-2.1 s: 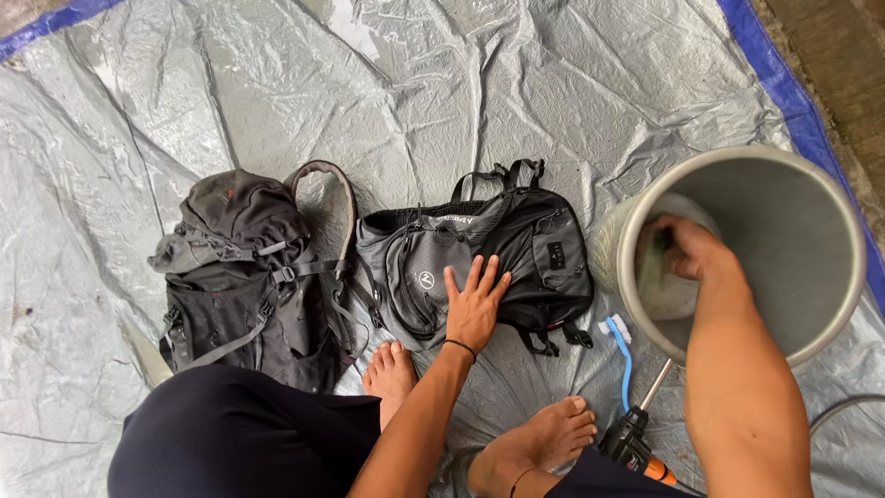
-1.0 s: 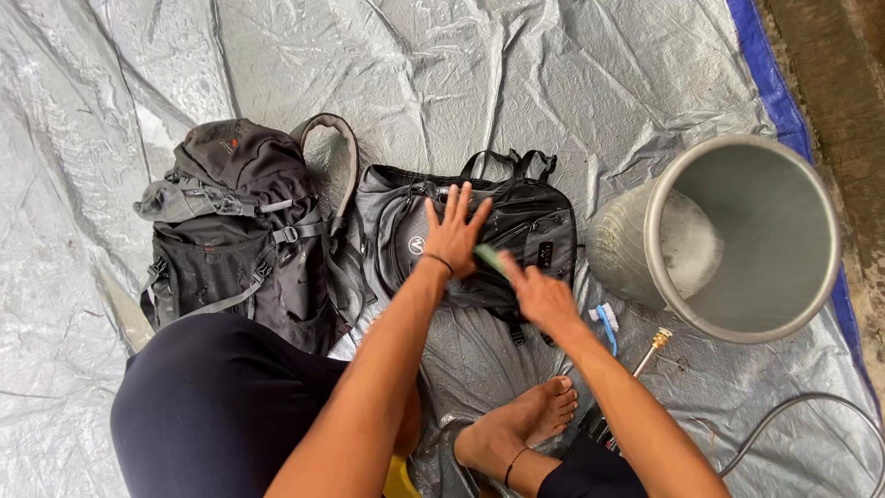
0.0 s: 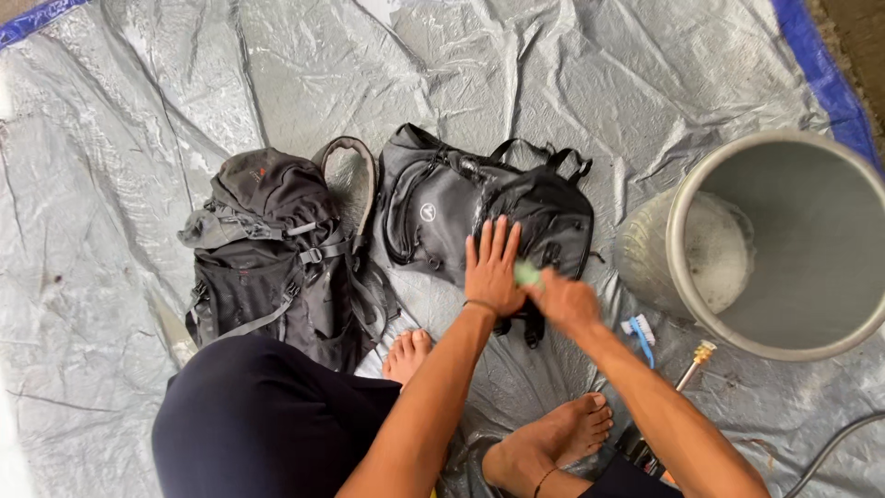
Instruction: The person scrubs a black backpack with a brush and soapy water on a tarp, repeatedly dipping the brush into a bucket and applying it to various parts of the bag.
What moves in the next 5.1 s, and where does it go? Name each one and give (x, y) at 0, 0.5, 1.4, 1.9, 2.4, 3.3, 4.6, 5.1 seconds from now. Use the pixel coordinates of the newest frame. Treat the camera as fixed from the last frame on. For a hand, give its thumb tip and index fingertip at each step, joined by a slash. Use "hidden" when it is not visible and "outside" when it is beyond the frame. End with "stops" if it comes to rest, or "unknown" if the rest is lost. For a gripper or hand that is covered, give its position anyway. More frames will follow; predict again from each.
green scrub brush: (530, 277) (576, 244) (530, 302) (531, 275) (515, 308) (546, 254) (523, 295) (535, 251)
left hand: (532, 297)/(518, 230) (514, 307)/(509, 242) (493, 295)/(463, 299) (516, 304)/(489, 297) (488, 317)/(481, 321) (491, 330)/(487, 291) stops
right hand: (527, 294)/(547, 284) (568, 260)/(592, 268) (532, 317)/(551, 311) (528, 291)/(553, 284) (515, 325)/(540, 318) (543, 272)/(575, 259) (523, 317)/(551, 310) (526, 279)/(552, 286)

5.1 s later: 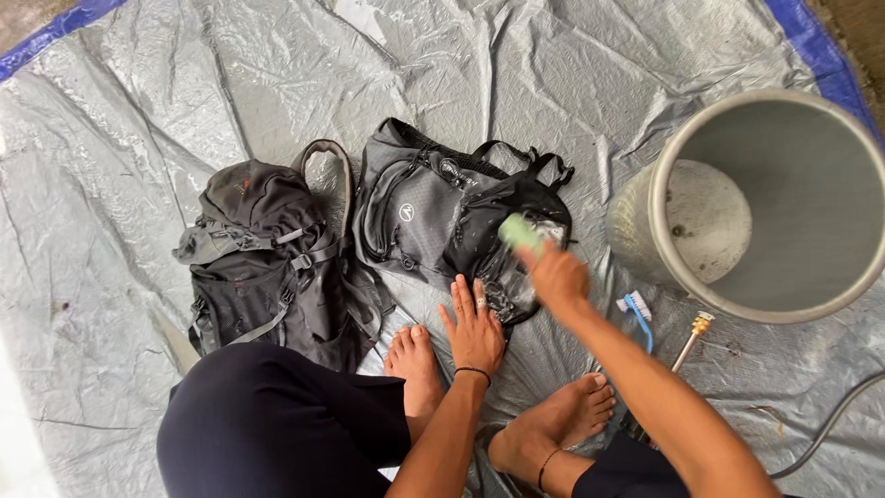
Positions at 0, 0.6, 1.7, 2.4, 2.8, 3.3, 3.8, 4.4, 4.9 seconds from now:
green scrub brush: (524, 237) (552, 255) (525, 232) (460, 245) (506, 219) (537, 245) (524, 317) (536, 277) (534, 290)
right hand: (517, 265)/(544, 270) (550, 275)/(575, 273) (524, 252)/(552, 241) (455, 264)/(488, 249) (501, 246)/(538, 240) (530, 271)/(555, 255) (522, 337)/(550, 335) (522, 297)/(538, 308) (520, 307)/(528, 327)

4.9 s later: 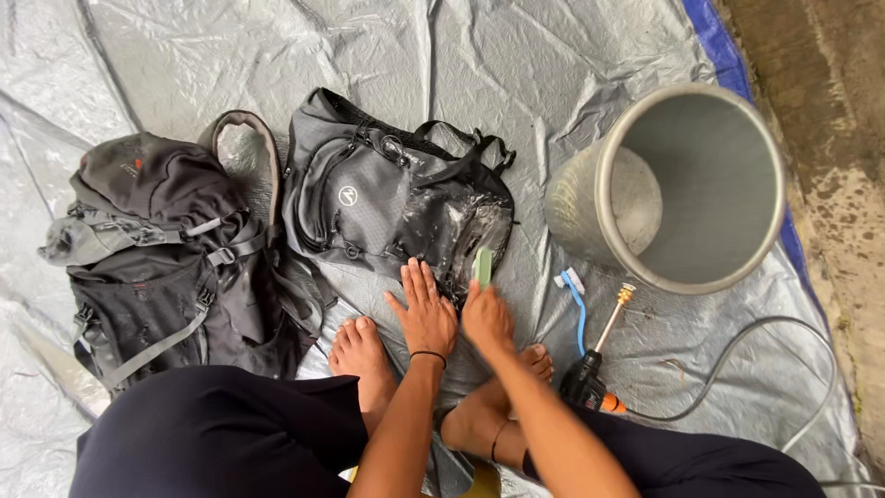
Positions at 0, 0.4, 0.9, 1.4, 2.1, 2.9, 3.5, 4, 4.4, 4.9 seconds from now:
green scrub brush: (483, 271) (489, 270) (498, 220) (566, 191) (514, 210) (467, 228) (455, 246) (471, 234) (518, 213) (472, 279)
black backpack with white round logo: (398, 198) (399, 198) (402, 198) (404, 210) (410, 202) (406, 234) stops
left hand: (442, 302)/(425, 265) (443, 299)/(424, 262) (445, 297)/(428, 260) (423, 272)/(368, 275) (467, 267)/(445, 250) (455, 292)/(424, 243) (466, 306)/(408, 261) (466, 308)/(407, 265) (468, 309)/(408, 266) (465, 315)/(410, 269)
right hand: (469, 289)/(477, 308) (474, 287)/(481, 305) (488, 244)/(496, 264) (559, 253)/(571, 259) (618, 241)/(608, 236) (465, 239)/(483, 271) (452, 269)/(477, 257) (475, 262)/(503, 242) (513, 230)/(541, 233) (473, 301)/(494, 299)

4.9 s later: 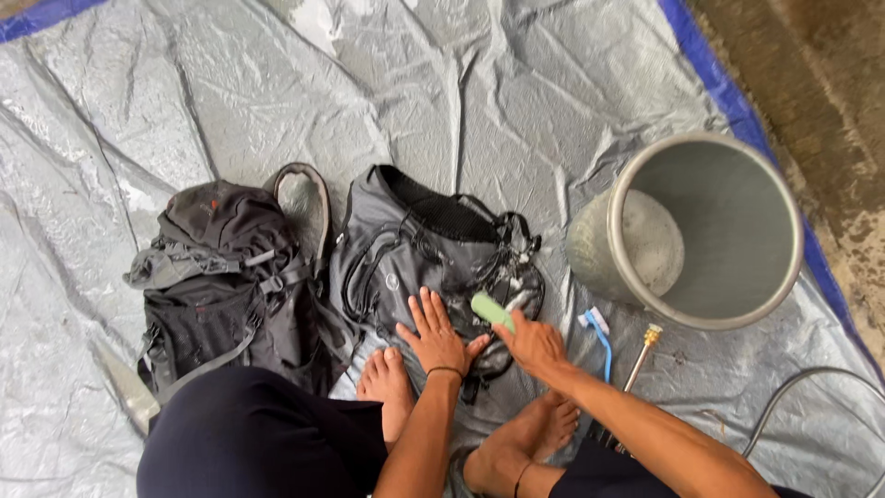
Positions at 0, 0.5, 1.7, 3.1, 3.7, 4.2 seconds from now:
green scrub brush: (494, 313) (529, 249) (467, 250) (534, 247) (501, 284) (514, 274)
right hand: (495, 334)/(516, 334) (522, 264)/(543, 277) (462, 276)/(487, 281) (525, 260)/(550, 276) (497, 299)/(523, 306) (509, 295)/(537, 305)

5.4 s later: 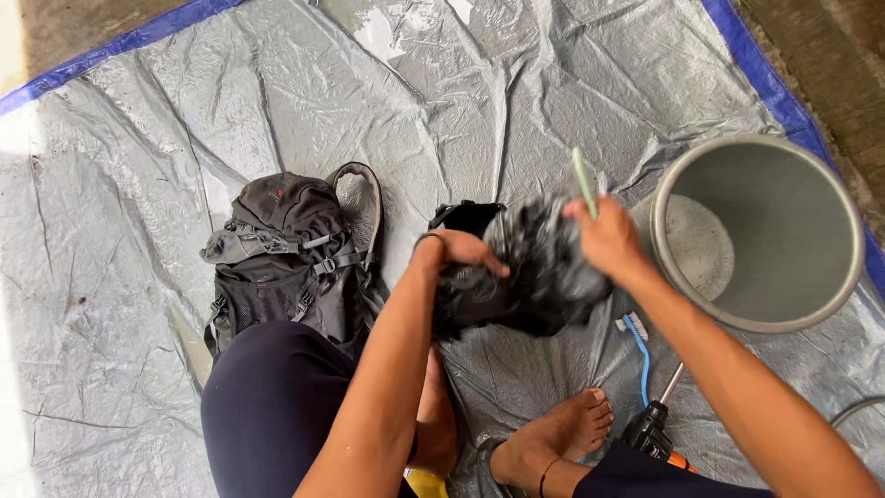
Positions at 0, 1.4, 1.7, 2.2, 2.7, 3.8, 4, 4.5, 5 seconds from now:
green scrub brush: (585, 185) (594, 278) (622, 234) (650, 173) (708, 261) (625, 243) (554, 243) (548, 241) (507, 284)
black backpack with white round logo: (517, 270) (471, 259) (476, 243) (468, 257) stops
left hand: (473, 273)/(493, 295) (505, 319)/(496, 313) (433, 269)/(424, 253) (492, 303)/(496, 276) (552, 368)/(545, 340) (446, 264)/(425, 255) (487, 261)/(481, 250) (519, 314)/(489, 254) (512, 315)/(480, 256)
right hand: (579, 214)/(563, 221) (556, 288)/(567, 296) (589, 269)/(604, 263) (632, 201)/(610, 210) (695, 259)/(683, 268) (613, 243)/(581, 242) (544, 242)/(542, 257) (548, 256)/(565, 258) (497, 301)/(522, 295)

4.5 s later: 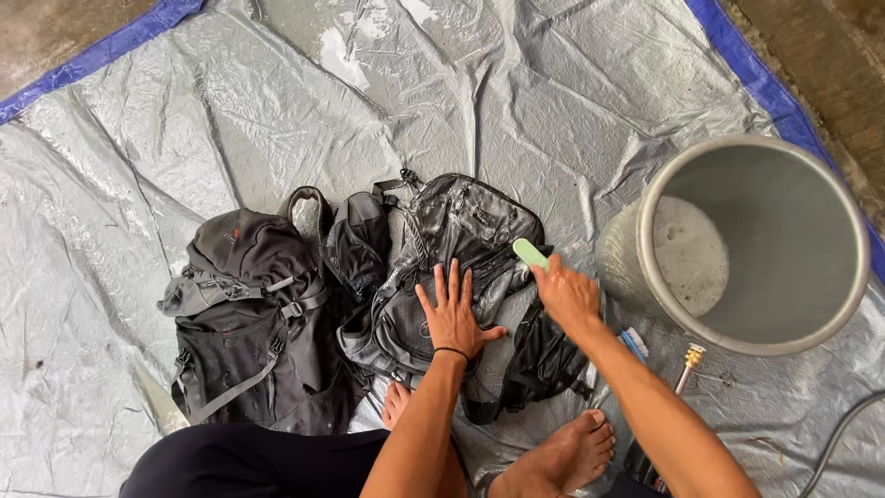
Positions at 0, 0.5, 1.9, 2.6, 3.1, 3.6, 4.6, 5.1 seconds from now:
green scrub brush: (532, 256) (493, 307) (540, 243) (547, 235) (494, 265) (467, 287) (505, 285) (500, 236)
left hand: (508, 339)/(471, 277) (501, 340)/(462, 278) (503, 336)/(469, 284) (503, 336)/(476, 289) (499, 341)/(460, 297) (501, 342)/(466, 305) (504, 341)/(468, 290) (508, 349)/(483, 303)
right hand: (534, 274)/(553, 273) (484, 326)/(510, 317) (534, 261)/(558, 272) (533, 253)/(563, 266) (487, 289)/(512, 296) (469, 308)/(497, 302) (504, 305)/(529, 311) (495, 257)/(528, 257)

